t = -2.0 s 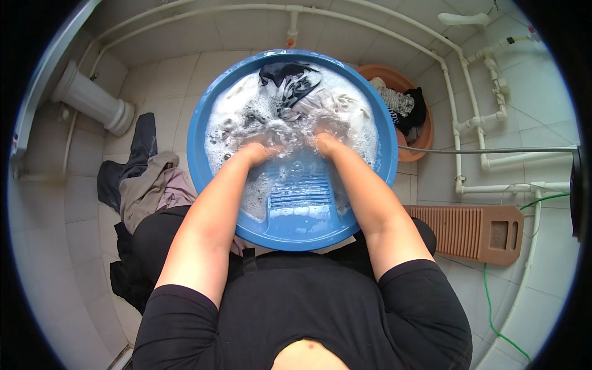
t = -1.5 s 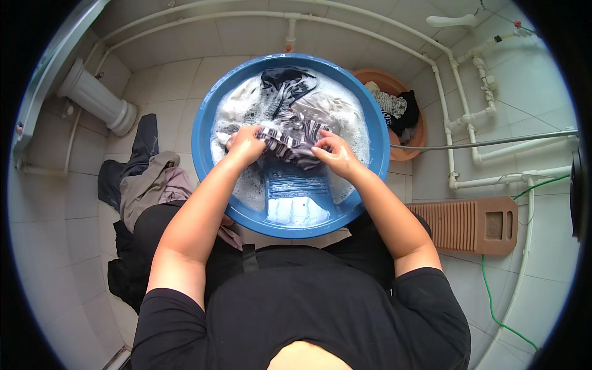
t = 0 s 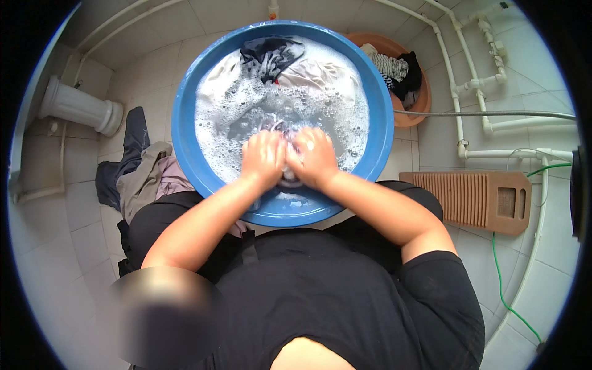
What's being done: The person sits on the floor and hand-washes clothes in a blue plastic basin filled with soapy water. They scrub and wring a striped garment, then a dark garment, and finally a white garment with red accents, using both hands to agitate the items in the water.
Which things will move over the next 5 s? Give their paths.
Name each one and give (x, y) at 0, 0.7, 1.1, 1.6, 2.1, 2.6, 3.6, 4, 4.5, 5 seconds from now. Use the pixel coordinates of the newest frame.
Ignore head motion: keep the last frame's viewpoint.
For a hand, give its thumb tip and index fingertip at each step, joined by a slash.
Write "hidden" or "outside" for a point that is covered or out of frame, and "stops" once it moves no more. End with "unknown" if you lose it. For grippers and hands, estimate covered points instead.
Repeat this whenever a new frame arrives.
purple and white striped garment: (289, 162) (288, 163) (289, 166) (284, 162) (290, 159) (288, 144) (280, 107) (277, 109) (281, 126) (285, 139)
left hand: (282, 147)/(277, 134) (279, 129)/(279, 133) (288, 166)/(281, 160) (274, 134)/(272, 133) (283, 141)/(278, 147) (276, 119)/(277, 126) (198, 115)/(199, 117) (263, 144)/(260, 117) (265, 152)/(269, 137) (264, 139)/(249, 122)
right hand: (287, 151)/(293, 143) (280, 132)/(283, 134) (289, 175)/(294, 158) (278, 143)/(289, 135) (281, 167)/(283, 147) (280, 145)/(287, 130) (352, 91)/(362, 87) (302, 126)/(306, 102) (312, 126)/(331, 123) (298, 120)/(305, 101)

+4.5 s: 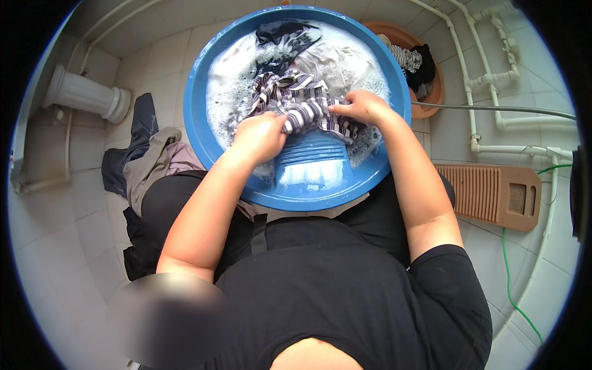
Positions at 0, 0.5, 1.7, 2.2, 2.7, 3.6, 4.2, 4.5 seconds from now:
purple and white striped garment: (298, 109) (301, 123) (306, 122) (300, 123) (299, 131) (298, 130) (307, 120) (313, 113)
left hand: (281, 135)/(285, 121) (279, 123)/(264, 106) (290, 93)/(304, 97) (267, 83)/(276, 83) (276, 95)/(295, 98) (264, 84)/(282, 87) (275, 96)/(288, 101) (283, 80)/(289, 73)
right hand: (330, 111)/(348, 110) (314, 105)/(321, 86) (296, 68)/(308, 76) (286, 111)/(291, 102) (288, 91)/(294, 99) (281, 109)/(285, 97) (282, 107)/(289, 106) (341, 81)/(346, 79)

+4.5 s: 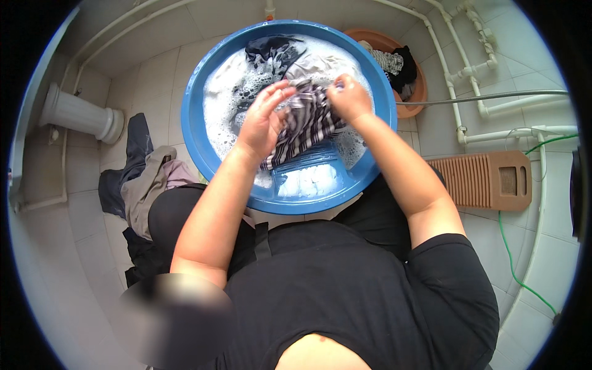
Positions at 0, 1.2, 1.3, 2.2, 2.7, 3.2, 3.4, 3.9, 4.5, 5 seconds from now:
purple and white striped garment: (303, 122) (306, 127) (308, 128) (284, 124) (295, 126) (311, 121) (294, 117) (290, 123) (304, 129) (310, 122)
left hand: (274, 93)/(279, 86) (263, 100)/(280, 108) (268, 101)/(281, 108) (248, 110)/(246, 112) (253, 100)/(273, 105) (270, 104)/(278, 111) (264, 93)/(246, 86) (259, 122)/(253, 116) (272, 107)/(283, 112) (262, 102)/(278, 102)
right hand: (327, 90)/(332, 87) (264, 149)/(271, 138) (261, 156)/(269, 144) (290, 112)/(305, 101) (256, 162)/(255, 143) (270, 138)/(278, 124) (310, 93)/(318, 83) (290, 119)/(294, 106) (317, 112)/(321, 101) (259, 151)/(257, 129)

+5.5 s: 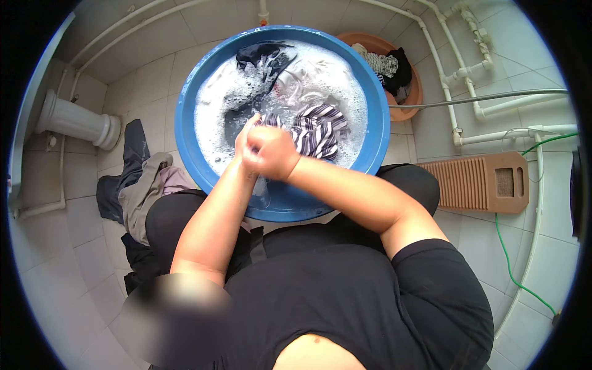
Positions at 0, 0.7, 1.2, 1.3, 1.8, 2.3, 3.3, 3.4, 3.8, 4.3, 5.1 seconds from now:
purple and white striped garment: (307, 131) (291, 123) (307, 71) (314, 69) (262, 91) (260, 105) (276, 125) (279, 127) (282, 143) (277, 149) (402, 92)
left hand: (251, 127)/(262, 125) (275, 139)/(255, 116) (310, 136)/(283, 90) (311, 126)/(294, 95) (252, 98)/(264, 75) (215, 101)/(253, 86) (255, 109)/(266, 109) (260, 109)/(274, 109) (286, 121)/(302, 120) (274, 120)/(296, 122) (248, 116)/(256, 114)
right hand: (247, 148)/(254, 147) (294, 111)/(304, 102) (332, 12)/(316, 17) (367, 23)/(347, 21) (325, 81)/(315, 94) (314, 96)/(295, 94) (302, 99)/(295, 100) (297, 105)/(293, 106) (283, 139)/(291, 132) (289, 126)/(294, 123) (330, 83)/(325, 85)

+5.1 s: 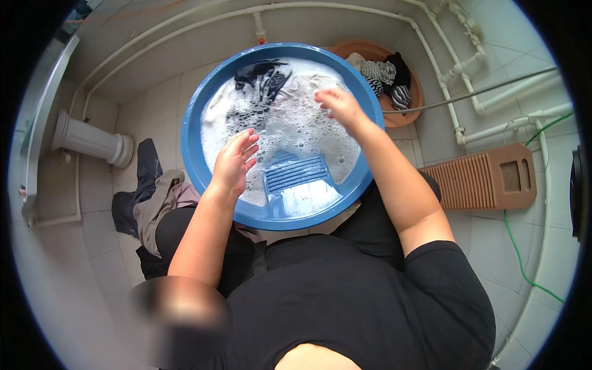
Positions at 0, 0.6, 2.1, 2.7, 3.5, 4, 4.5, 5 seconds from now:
dark garment with red and white accents: (263, 80) (261, 81) (258, 134) (248, 124) (270, 108) (279, 153) (278, 134) (269, 141)
left hand: (245, 133)/(254, 130) (262, 130)/(270, 130) (245, 135)/(231, 143) (252, 131)/(241, 134) (242, 129)/(246, 121) (263, 152)/(261, 134) (276, 129)/(255, 113) (259, 143)/(252, 131)
right hand: (321, 95)/(317, 97) (274, 120)/(271, 110) (266, 143)/(258, 119) (259, 123)/(263, 108) (309, 41)/(303, 47) (312, 136)/(313, 128) (282, 132)/(288, 122) (277, 129)/(281, 127)

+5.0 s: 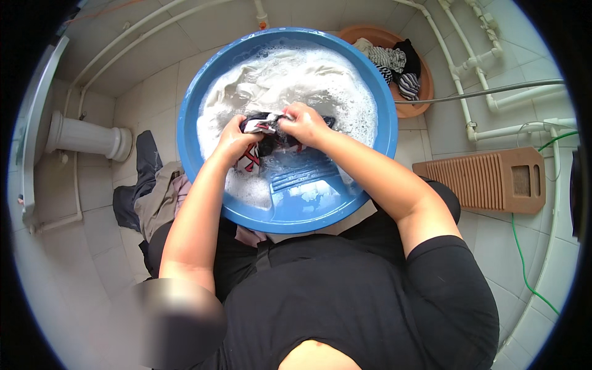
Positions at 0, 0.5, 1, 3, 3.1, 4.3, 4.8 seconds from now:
dark garment with red and white accents: (272, 134) (297, 145) (305, 150) (262, 123) (260, 125) (267, 129) (263, 115)
left hand: (261, 137)/(254, 123) (251, 121)/(275, 111) (301, 167)/(292, 150) (215, 121)/(218, 129) (215, 124)/(210, 131) (270, 160)/(250, 105) (215, 108)/(236, 94)
right hand: (280, 121)/(285, 118) (318, 93)/(292, 110) (306, 177)/(309, 160) (296, 116)/(311, 105) (293, 119)/(305, 106) (262, 119)/(256, 106) (326, 92)/(311, 94)

